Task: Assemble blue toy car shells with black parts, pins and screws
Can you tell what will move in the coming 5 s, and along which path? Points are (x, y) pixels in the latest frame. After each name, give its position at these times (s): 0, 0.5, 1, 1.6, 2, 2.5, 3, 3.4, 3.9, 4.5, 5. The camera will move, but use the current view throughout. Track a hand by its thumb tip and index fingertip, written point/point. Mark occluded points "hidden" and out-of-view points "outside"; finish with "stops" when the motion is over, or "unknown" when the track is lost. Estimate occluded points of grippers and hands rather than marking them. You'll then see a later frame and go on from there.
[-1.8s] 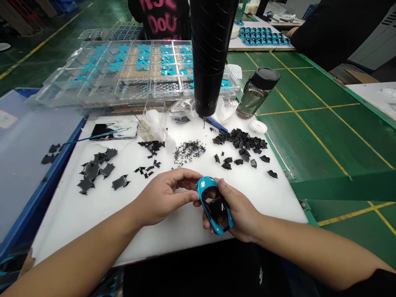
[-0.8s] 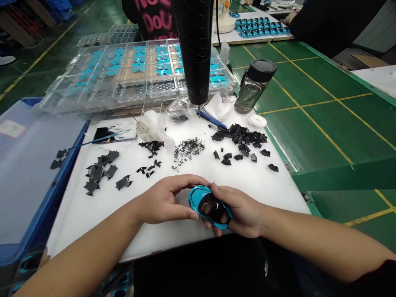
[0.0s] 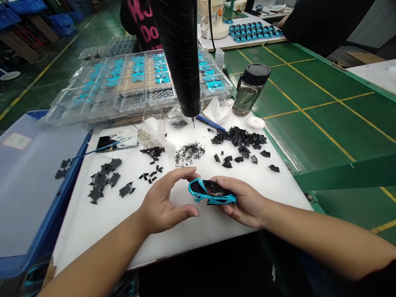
blue toy car shell with hood and black roof: (212, 192) (212, 202) (214, 210) (218, 215) (219, 219) (220, 222) (218, 220) (218, 222) (216, 224) (212, 186) (201, 195)
left hand: (196, 213)/(194, 171) (199, 218)/(202, 206) (211, 239)/(206, 201) (220, 244)/(212, 206) (223, 252)/(213, 210) (225, 256)/(214, 216) (223, 251)/(212, 219) (223, 252)/(225, 223) (218, 253)/(223, 225) (205, 200)/(202, 169) (181, 175)/(198, 161)
right hand: (214, 178)/(212, 190) (213, 180)/(208, 190) (224, 177)/(209, 188) (211, 183)/(206, 192) (207, 185)/(205, 194) (207, 186)/(205, 193) (207, 184)/(206, 197) (208, 182)/(205, 197) (209, 180)/(202, 193) (225, 169)/(217, 172) (214, 193)/(195, 198)

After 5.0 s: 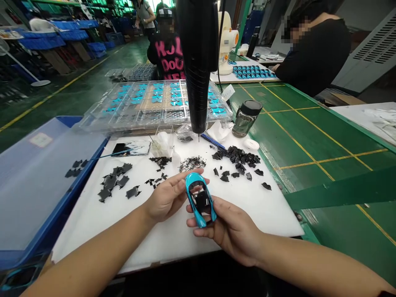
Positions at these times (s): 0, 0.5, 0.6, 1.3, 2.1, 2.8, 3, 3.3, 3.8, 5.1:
blue toy car shell with hood and black roof: (200, 200) (197, 205) stops
left hand: (186, 180)/(200, 171) (188, 184)/(205, 178) (187, 185)/(206, 179) (189, 186)/(208, 181) (189, 187)/(208, 182) (187, 186)/(205, 182) (195, 188)/(203, 184) (196, 186)/(205, 187) (191, 182)/(204, 184) (182, 177)/(203, 177)
right hand: (212, 198)/(195, 201) (206, 212)/(192, 206) (205, 213)/(191, 207) (205, 216)/(190, 208) (205, 217)/(190, 210) (205, 215)/(189, 209) (203, 213)/(187, 209) (202, 213)/(187, 208) (201, 213)/(187, 205) (204, 211)/(190, 206)

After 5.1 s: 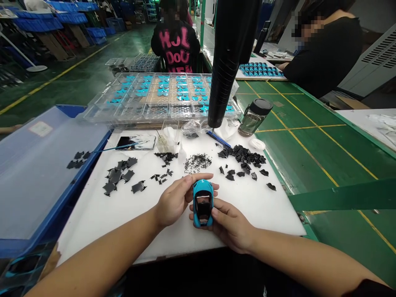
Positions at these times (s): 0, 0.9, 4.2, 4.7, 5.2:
blue toy car shell with hood and black roof: (203, 204) (203, 197) hidden hidden outside
right hand: (212, 209)/(198, 203) (216, 199)/(200, 197) unknown

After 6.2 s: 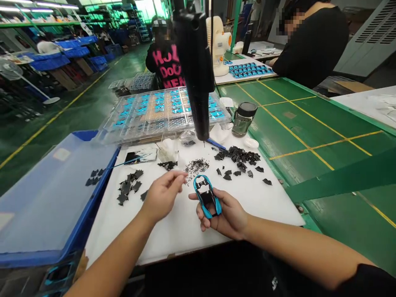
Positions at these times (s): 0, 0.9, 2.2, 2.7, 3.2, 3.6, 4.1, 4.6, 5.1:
blue toy car shell with open hood: (207, 196) (207, 207) (212, 212) (213, 212) (214, 211) (214, 212) (215, 212) (216, 210) (214, 204)
flat black plastic panel: (144, 196) (144, 196) (139, 194) (135, 198) (131, 203) (141, 211) stops
left hand: (185, 179)/(189, 179) (198, 183)/(204, 180) (138, 195)/(139, 190) (139, 197)/(134, 199) (132, 200)/(132, 199) (137, 212)/(134, 222) (140, 219)/(146, 206) (144, 221)/(150, 210) (142, 220)/(146, 213)
right hand: (211, 189)/(191, 198) (211, 190)/(194, 206) (207, 208)/(200, 206) (207, 207)/(200, 205) (207, 207)/(200, 205) (206, 208)/(199, 205) (206, 205)/(199, 201) (206, 204)/(200, 203) (208, 194)/(200, 199)

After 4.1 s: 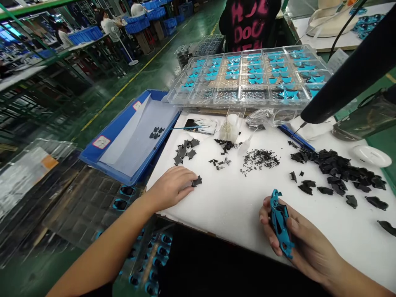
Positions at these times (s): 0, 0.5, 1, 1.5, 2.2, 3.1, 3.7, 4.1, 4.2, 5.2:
blue toy car shell with open hood: (280, 224) (279, 223) (271, 212) (270, 212) (269, 209) (266, 208) (266, 206) (266, 206) (267, 208) (263, 220)
flat black plastic panel: (196, 181) (200, 183) (202, 183) (212, 189) (264, 209) (262, 206) (263, 206) (262, 205) (262, 207) (261, 218)
left hand: (192, 188)/(200, 178) (196, 191)/(202, 183) (196, 190)/(202, 186) (203, 195)/(209, 190) (265, 231)/(273, 220) (265, 223)/(267, 225) (264, 223)/(267, 224) (263, 226)/(271, 221) (262, 226)/(275, 215) (251, 202)/(262, 190)
right hand: (285, 217)/(268, 204) (280, 213)/(267, 206) (279, 200)/(258, 197) (276, 198)/(257, 195) (282, 202)/(263, 194) (279, 203)/(261, 190) (277, 202)/(262, 189) (278, 202)/(261, 189) (279, 202)/(260, 190) (262, 223)/(255, 220)

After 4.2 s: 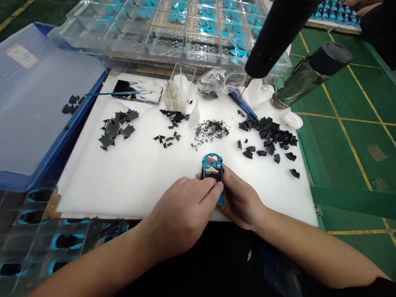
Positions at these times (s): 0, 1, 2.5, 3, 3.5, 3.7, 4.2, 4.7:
blue toy car shell with open hood: (213, 178) (209, 191) (209, 189) (208, 191) (207, 191) (209, 192) stops
flat black plastic panel: (212, 177) (212, 189) (213, 190) (211, 191) (211, 191) (212, 191) (212, 195) (212, 192)
left hand: (207, 198)/(219, 184) (196, 176)/(209, 161) (198, 186)/(202, 161) (196, 189)/(199, 163) (195, 187)/(198, 162) (197, 189)/(199, 163) (198, 196)/(204, 169) (196, 191)/(203, 166)
right hand: (223, 170)/(208, 161) (209, 194)/(202, 193) (210, 191)/(207, 198) (208, 203)/(206, 201) (210, 198)/(206, 200) (209, 198)/(208, 202) (208, 190)/(207, 204) (207, 192)/(208, 200)

